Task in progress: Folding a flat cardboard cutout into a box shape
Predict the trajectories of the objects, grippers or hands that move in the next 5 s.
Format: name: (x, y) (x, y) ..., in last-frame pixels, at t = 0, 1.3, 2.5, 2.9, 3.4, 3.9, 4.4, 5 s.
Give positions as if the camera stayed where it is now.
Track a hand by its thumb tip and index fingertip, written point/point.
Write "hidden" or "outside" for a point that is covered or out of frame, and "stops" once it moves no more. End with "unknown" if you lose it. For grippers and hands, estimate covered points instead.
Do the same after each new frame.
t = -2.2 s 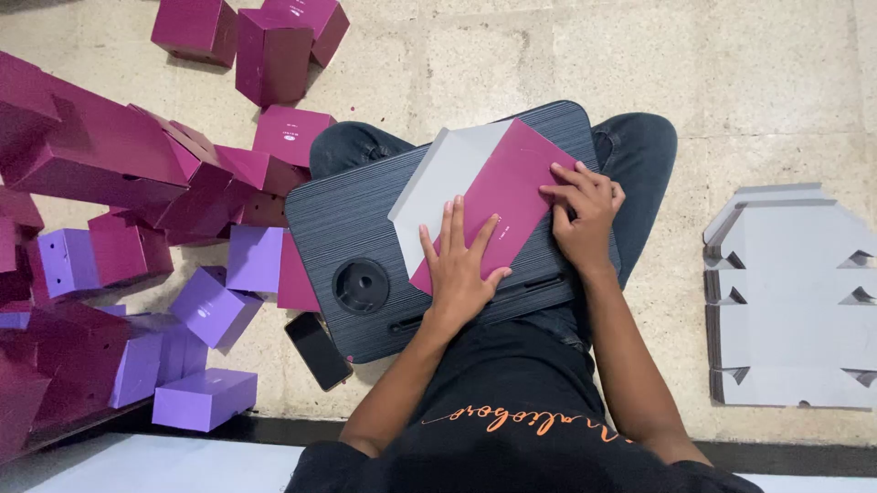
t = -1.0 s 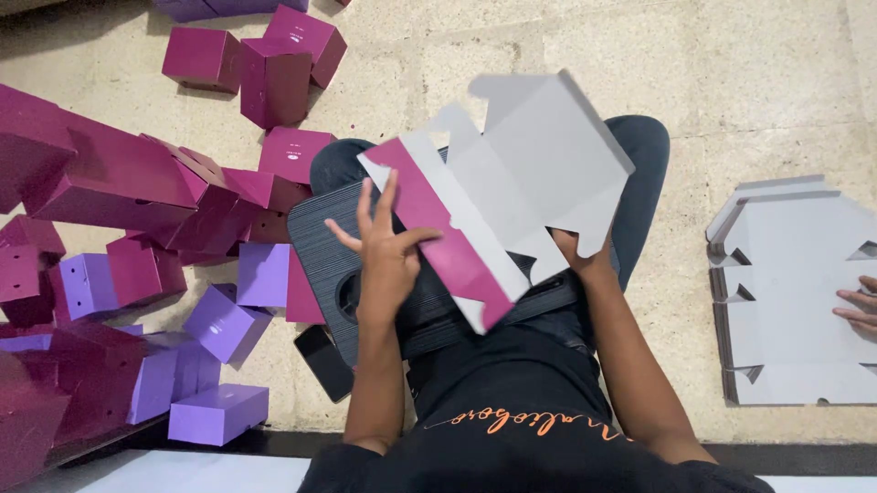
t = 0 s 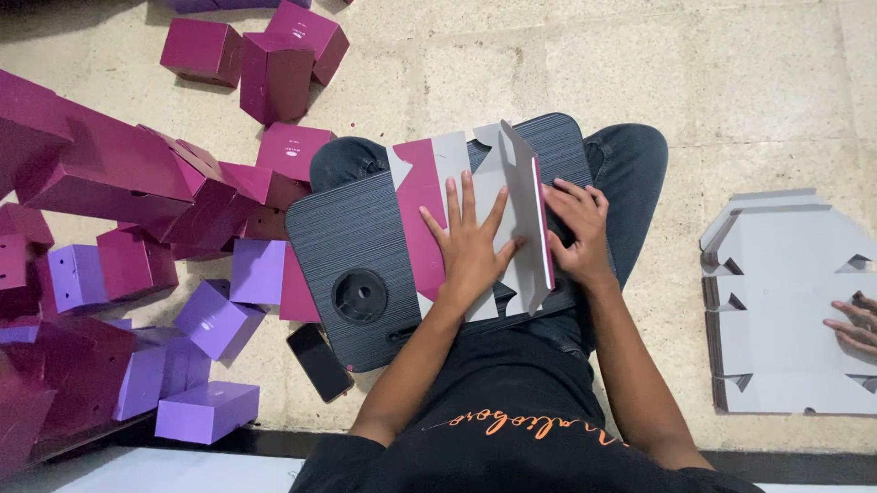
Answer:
magenta and grey cardboard box cutout: (477, 222) (471, 217) (473, 211) (470, 205) (470, 209) (469, 214) stops
left hand: (519, 244)/(507, 190) (518, 258)/(493, 203) (514, 282)/(493, 200) (507, 281)/(492, 197) (509, 286)/(491, 199) (513, 267)/(491, 202) (518, 270)/(493, 204) (516, 276)/(490, 210)
right hand: (537, 235)/(539, 196) (490, 247)/(497, 201) (512, 271)/(511, 210) (504, 273)/(506, 207) (508, 259)/(505, 211) (515, 245)/(505, 213) (520, 250)/(510, 221) (519, 241)/(511, 214)

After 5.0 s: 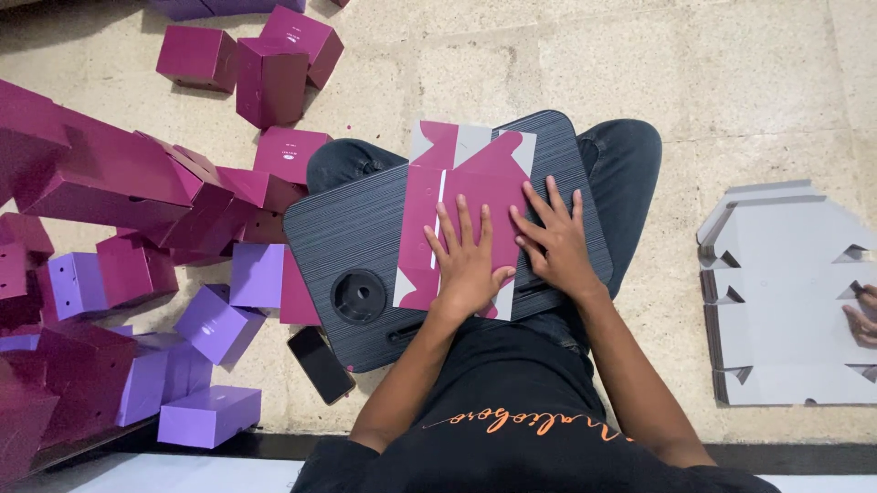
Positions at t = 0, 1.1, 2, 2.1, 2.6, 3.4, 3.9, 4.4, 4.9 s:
right hand: (515, 238)/(507, 212) (523, 202)/(540, 172) (528, 165)/(541, 167) (528, 167)/(539, 172) (513, 235)/(524, 205) (515, 207)/(527, 205) (513, 198)/(528, 202) (517, 173)/(538, 188) (523, 162)/(542, 184)

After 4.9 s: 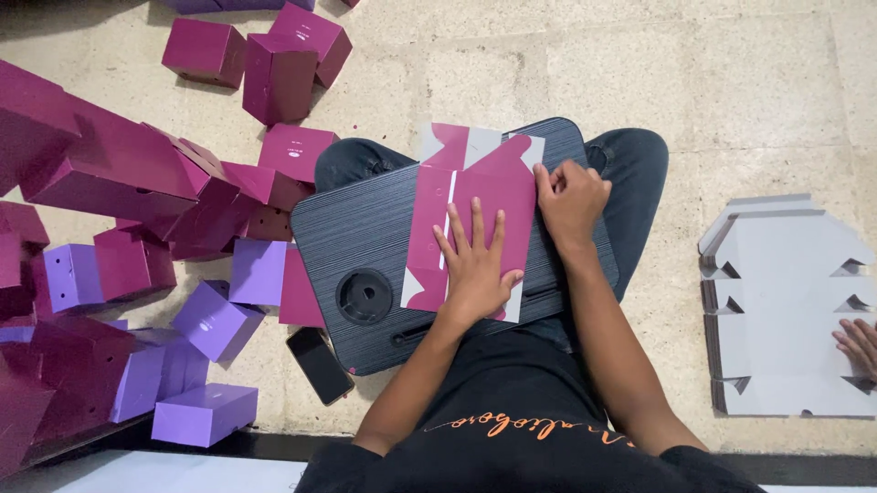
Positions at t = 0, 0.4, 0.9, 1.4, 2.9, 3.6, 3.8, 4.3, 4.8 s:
magenta and grey cardboard box cutout: (474, 222) (487, 216) (481, 215) (482, 213) (490, 171) (496, 173) (500, 169) (507, 166) (510, 168)
left hand: (522, 277)/(500, 213) (524, 276)/(521, 215) (503, 253)/(481, 198) (501, 248)/(494, 220) (542, 264)/(524, 206) (536, 268)/(521, 218) (536, 269)/(524, 219) (528, 274)/(523, 227) (534, 279)/(526, 227)
right hand: (534, 166)/(552, 189) (522, 243)/(538, 234) (504, 278)/(522, 239) (511, 270)/(530, 240) (543, 258)/(538, 242) (537, 261)/(530, 252) (535, 259)/(539, 241) (534, 260)/(537, 228) (536, 265)/(532, 243)

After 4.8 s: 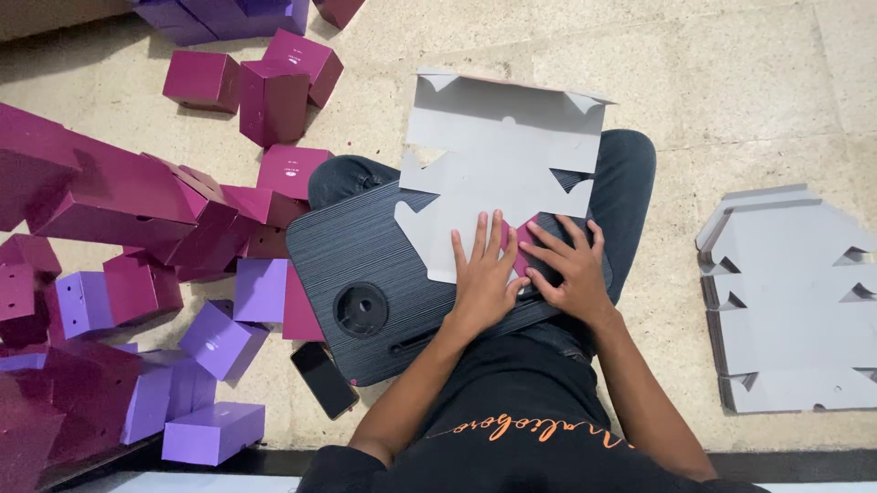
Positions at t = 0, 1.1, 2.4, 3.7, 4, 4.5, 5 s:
left hand: (527, 283)/(516, 232) (523, 285)/(515, 231) (530, 277)/(518, 226) (528, 281)/(521, 230) (529, 282)/(524, 233) (532, 277)/(533, 241) (529, 280)/(533, 242)
right hand: (528, 269)/(522, 247) (527, 260)/(520, 243) (535, 249)/(525, 244) (528, 262)/(537, 217) (530, 252)/(536, 216) stops

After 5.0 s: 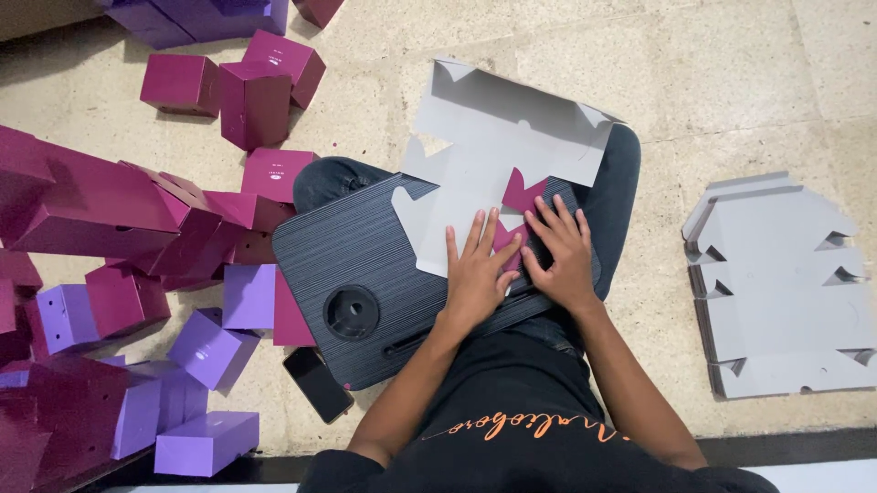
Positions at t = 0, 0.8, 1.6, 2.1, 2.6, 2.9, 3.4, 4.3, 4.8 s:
magenta and grey cardboard box cutout: (496, 171) (501, 172) (503, 171) (502, 172) (502, 171) (503, 172) (499, 176) (502, 194) (503, 194)
left hand: (518, 276)/(521, 238) (510, 279)/(512, 231) (517, 277)/(523, 236) (516, 280)/(522, 236) (517, 281)/(518, 232) (513, 273)/(518, 234) (511, 277)/(515, 239) (548, 282)/(549, 237) (512, 275)/(518, 243)
right hand: (522, 248)/(525, 213) (515, 256)/(524, 210) (516, 261)/(521, 214) (519, 252)/(520, 215) (514, 255)/(520, 216) (519, 253)/(520, 217) (526, 241)/(519, 221) (528, 247)/(532, 242) (516, 245)/(528, 221)

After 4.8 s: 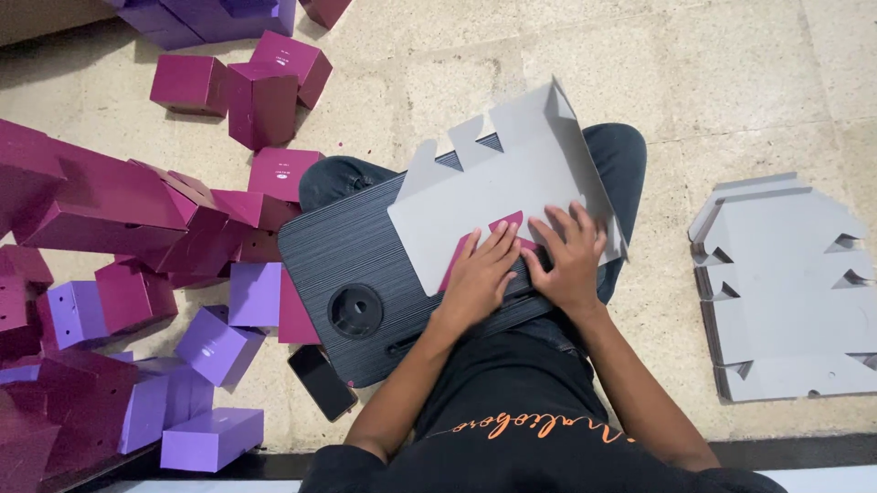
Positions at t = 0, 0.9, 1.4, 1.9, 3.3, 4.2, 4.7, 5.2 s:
magenta and grey cardboard box cutout: (507, 194) (506, 195) (505, 194) (505, 194) (512, 192) (505, 192) (500, 201) (481, 208)
left hand: (516, 276)/(521, 244) (506, 257)/(520, 226) (512, 258)/(519, 224) (497, 265)/(520, 225) (520, 259)/(522, 224) (512, 256)/(514, 227) (500, 272)/(507, 244) (526, 277)/(542, 223)
right hand: (520, 246)/(532, 222) (526, 244)/(521, 221) (520, 247)/(521, 220) (522, 242)/(523, 219) (559, 231)/(562, 218) (558, 249)/(563, 238) (536, 282)/(568, 253) (523, 271)/(528, 241)

